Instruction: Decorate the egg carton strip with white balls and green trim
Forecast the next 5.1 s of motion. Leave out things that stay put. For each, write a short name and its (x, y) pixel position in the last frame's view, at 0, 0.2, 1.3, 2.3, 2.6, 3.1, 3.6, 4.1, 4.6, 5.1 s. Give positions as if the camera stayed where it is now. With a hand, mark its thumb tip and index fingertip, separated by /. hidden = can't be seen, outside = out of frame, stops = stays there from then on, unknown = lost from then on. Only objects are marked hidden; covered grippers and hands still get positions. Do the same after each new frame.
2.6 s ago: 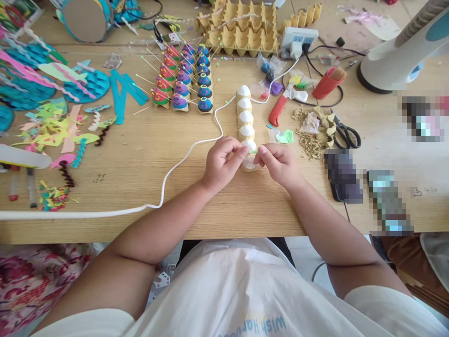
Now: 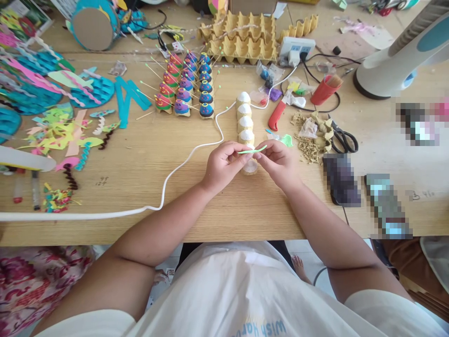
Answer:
thin green clay strip: (253, 151) (253, 152) (248, 151) (251, 151) (250, 144) (251, 130) (251, 138) (254, 139) stops
left hand: (252, 154)/(251, 151) (253, 154)/(252, 151) (252, 152)/(250, 154) (251, 152)/(249, 153) (250, 145)/(249, 146) (243, 127)/(245, 128) (251, 140)/(249, 139) (251, 141)/(251, 136) (252, 141)/(253, 139) (253, 145)/(255, 138)
right hand: (253, 154)/(256, 152) (253, 155)/(257, 153) (253, 151)/(254, 155) (253, 151)/(254, 155) (252, 144)/(252, 150) (256, 128)/(257, 138) (256, 134)/(257, 143) (254, 138)/(256, 141) (254, 141)/(253, 140) (255, 138)/(256, 148)

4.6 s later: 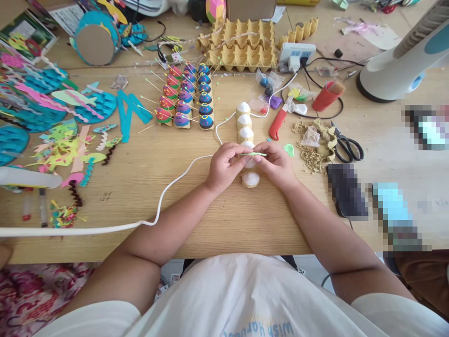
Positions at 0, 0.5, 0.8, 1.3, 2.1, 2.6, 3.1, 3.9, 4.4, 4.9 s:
thin green clay strip: (253, 154) (254, 155) (255, 154) (254, 155) (252, 155) (253, 155) (251, 154) (253, 155) (248, 147) (248, 149)
left hand: (252, 155)/(253, 153) (253, 159)/(254, 151) (253, 159)/(255, 150) (254, 158)/(254, 154) (253, 157)/(251, 155) (251, 155)/(250, 156) (252, 155)/(249, 157) (252, 155)/(250, 155) (241, 146)/(240, 146) (242, 146)/(242, 147)
right hand: (253, 157)/(253, 153) (255, 154)/(256, 161) (255, 152)/(257, 157) (260, 150)/(255, 162) (255, 155)/(255, 159) (254, 154)/(255, 160) (255, 153)/(254, 161) (258, 150)/(257, 160) (256, 157)/(262, 153) (255, 160)/(261, 148)

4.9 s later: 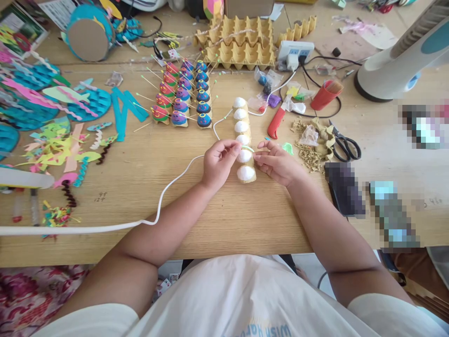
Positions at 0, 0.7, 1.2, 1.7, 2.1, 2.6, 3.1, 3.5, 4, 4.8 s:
egg carton strip with white balls: (243, 139) (245, 133) (247, 132) stops
thin green clay strip: (247, 148) (251, 152) (260, 164) (261, 165) (260, 165) (261, 164) (256, 165) (258, 164) stops
left hand: (241, 145)/(240, 146) (244, 150)/(246, 150) (258, 167)/(258, 165) (257, 167)/(255, 164) (257, 166)/(254, 163) (258, 166)/(255, 165) (260, 166)/(253, 159) (260, 167)/(249, 157) (258, 165)/(252, 162) (257, 166)/(249, 158)
right hand: (253, 159)/(260, 147) (255, 150)/(263, 143) (255, 149)/(264, 148) (256, 148)/(265, 147) (256, 148)/(266, 148) (256, 148)/(265, 148) (256, 149)/(266, 147) (257, 148)/(266, 146) stops

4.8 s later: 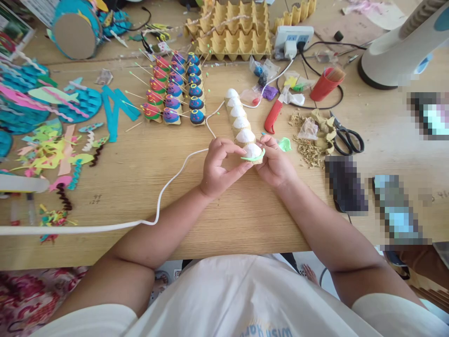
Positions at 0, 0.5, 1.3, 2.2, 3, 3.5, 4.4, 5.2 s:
thin green clay strip: (254, 159) (254, 158) (245, 158) (242, 157) (244, 159) stops
left hand: (251, 164)/(243, 155) (229, 136)/(229, 143) (231, 138)/(235, 138) (230, 139)/(237, 136) (231, 140)/(237, 138) (231, 141)/(237, 135) (233, 138)/(242, 135) (233, 138)/(241, 135)
right hand: (254, 142)/(263, 141) (253, 139)/(263, 142) (253, 142)/(258, 142) (252, 145)/(254, 141) (251, 147)/(254, 142) (253, 145)/(252, 142) (235, 165)/(241, 139) (236, 164)/(241, 139)

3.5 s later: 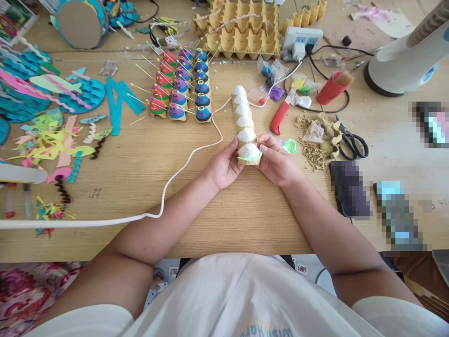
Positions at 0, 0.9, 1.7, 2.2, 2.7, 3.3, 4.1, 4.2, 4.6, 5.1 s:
teal sculpting tool: (272, 135) (272, 135) (272, 135) (272, 135) (272, 135) (270, 138) (273, 135) (274, 133) (279, 119) (272, 116)
right hand: (261, 145)/(260, 142) (241, 164)/(249, 138) (243, 163)/(249, 139) (259, 160)/(256, 144) (290, 121)/(286, 120) (281, 135)/(278, 136) (282, 134)/(279, 137) (281, 134)/(279, 137) (278, 108)/(281, 102) (281, 100)/(269, 123)

